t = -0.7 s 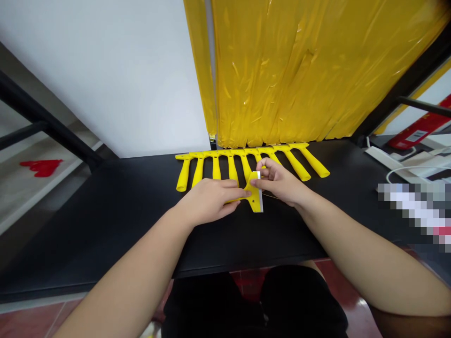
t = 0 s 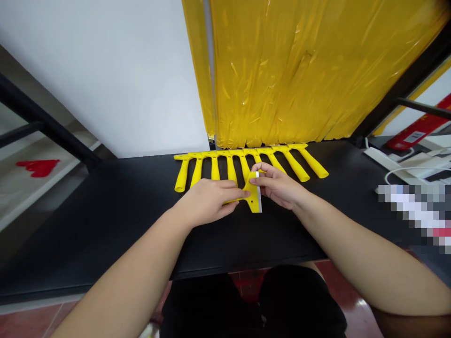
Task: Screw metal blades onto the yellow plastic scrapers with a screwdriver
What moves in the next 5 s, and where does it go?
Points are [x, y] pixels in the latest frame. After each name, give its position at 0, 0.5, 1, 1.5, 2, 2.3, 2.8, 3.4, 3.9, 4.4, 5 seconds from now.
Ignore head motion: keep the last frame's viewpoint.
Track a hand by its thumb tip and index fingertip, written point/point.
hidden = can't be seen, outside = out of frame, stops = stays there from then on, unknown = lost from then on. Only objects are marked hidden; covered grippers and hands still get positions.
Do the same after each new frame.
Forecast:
yellow plastic scraper: [247, 195] [244, 194] [238, 189] [230, 181] [233, 182] [235, 182] [242, 190] [244, 189] [206, 182] [209, 183] [221, 192]
left hand: [236, 201]/[248, 197] [235, 198]/[247, 194] [230, 194]/[240, 190] [221, 187]/[231, 182] [226, 189]/[237, 183] [230, 190]/[240, 183] [234, 197]/[246, 191] [234, 198]/[254, 196] [218, 168]/[215, 156] [220, 171]/[217, 159] [233, 183]/[229, 168]
right hand: [246, 184]/[255, 174] [248, 179]/[249, 178] [251, 175]/[256, 176] [249, 202]/[251, 206] [247, 189]/[246, 191] [243, 190]/[250, 185] [245, 184]/[251, 178] [246, 182]/[252, 177] [258, 211]/[252, 216] [256, 200]/[255, 203] [251, 177]/[250, 178]

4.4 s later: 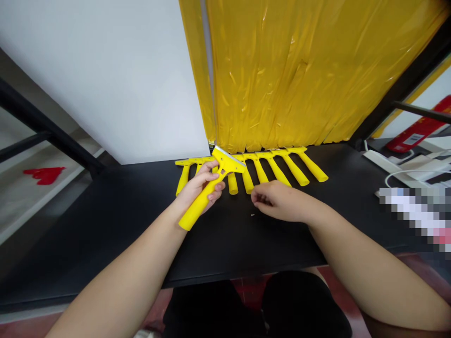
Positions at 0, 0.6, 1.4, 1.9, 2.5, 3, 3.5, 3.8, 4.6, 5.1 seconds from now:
yellow plastic scraper: [209, 189] [220, 198] [208, 190] [211, 193] [213, 191] [210, 187] [212, 185] [213, 185] [213, 186] [206, 185]
small red-handled screwdriver: [269, 203] [269, 203] [287, 209] [267, 186] [256, 167] [252, 163] [252, 164] [252, 164] [252, 167] [247, 189]
left hand: [219, 177]/[217, 165] [232, 189]/[228, 174] [218, 178]/[212, 166] [224, 182]/[218, 169] [225, 185]/[221, 174] [219, 180]/[212, 170] [221, 180]/[214, 171] [221, 180]/[214, 171] [223, 182]/[217, 173] [217, 174]/[207, 164]
right hand: [256, 205]/[255, 208] [250, 183]/[249, 184] [293, 211]/[291, 212] [269, 192]/[269, 191] [262, 161]/[263, 177] [254, 167]/[255, 170] [258, 164]/[259, 176] [256, 166]/[259, 175] [253, 168]/[260, 180] [254, 197]/[251, 200]

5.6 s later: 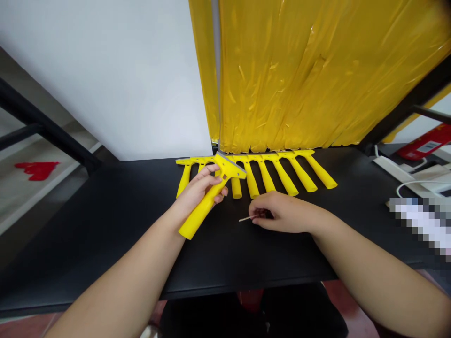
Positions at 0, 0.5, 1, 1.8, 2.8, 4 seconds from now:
yellow plastic scraper: [210, 196] [225, 215] [228, 216] [217, 196] stops
small red-handled screwdriver: [252, 217] [262, 183] [260, 186] [258, 179] [260, 178] [262, 174]
tiny metal screw: [254, 222] [251, 192] hidden hidden hidden hidden
left hand: [223, 182]/[217, 169] [243, 204]/[243, 192] [247, 209]/[244, 194] [230, 184]/[224, 171] [230, 187]/[226, 173] [227, 184]/[221, 172]
right hand: [257, 222]/[256, 224] [251, 192]/[252, 193] [249, 195]/[265, 188] [257, 184]/[251, 179] [258, 182]/[262, 178] [261, 177]/[266, 179]

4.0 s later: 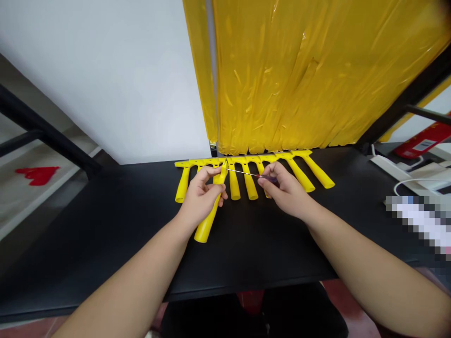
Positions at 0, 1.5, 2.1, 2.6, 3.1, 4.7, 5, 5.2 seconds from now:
yellow plastic scraper: [214, 199] [216, 203] [216, 191] [159, 169] [159, 188] [159, 183] stops
small red-handled screwdriver: [259, 176] [261, 179] [259, 184] [269, 181] [266, 168] [328, 156] [331, 159] [333, 161]
left hand: [224, 187]/[219, 175] [228, 190]/[222, 177] [224, 193]/[223, 185] [161, 156]/[149, 147] [166, 176]/[160, 170] [179, 175]/[180, 168] [178, 175]/[178, 168] unknown
right hand: [258, 179]/[263, 181] [263, 174]/[263, 187] [261, 183]/[272, 196] [267, 176]/[260, 178] [269, 173]/[267, 173] [321, 159]/[321, 161] [327, 163]/[324, 163] [331, 170]/[328, 166]

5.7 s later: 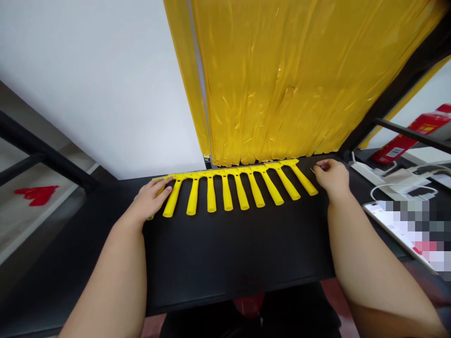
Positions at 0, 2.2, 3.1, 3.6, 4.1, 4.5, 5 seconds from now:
yellow plastic scraper: [302, 178] [238, 225] [238, 228] stops
left hand: [170, 188]/[171, 178] [235, 236]/[240, 224] [233, 234]/[245, 233] [233, 234]/[244, 233] stops

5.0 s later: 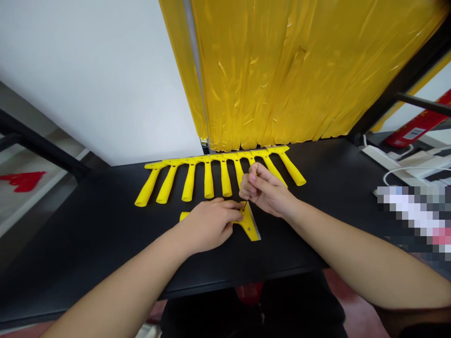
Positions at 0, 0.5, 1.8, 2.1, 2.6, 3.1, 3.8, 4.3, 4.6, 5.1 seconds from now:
right hand: [248, 176]/[254, 178] [246, 168]/[249, 176] [248, 175]/[249, 180] [252, 169]/[247, 181] [250, 174]/[250, 180] [249, 178]/[251, 183] [251, 172]/[248, 184] [250, 175]/[250, 180] [251, 171]/[247, 185] [253, 171]/[246, 182]

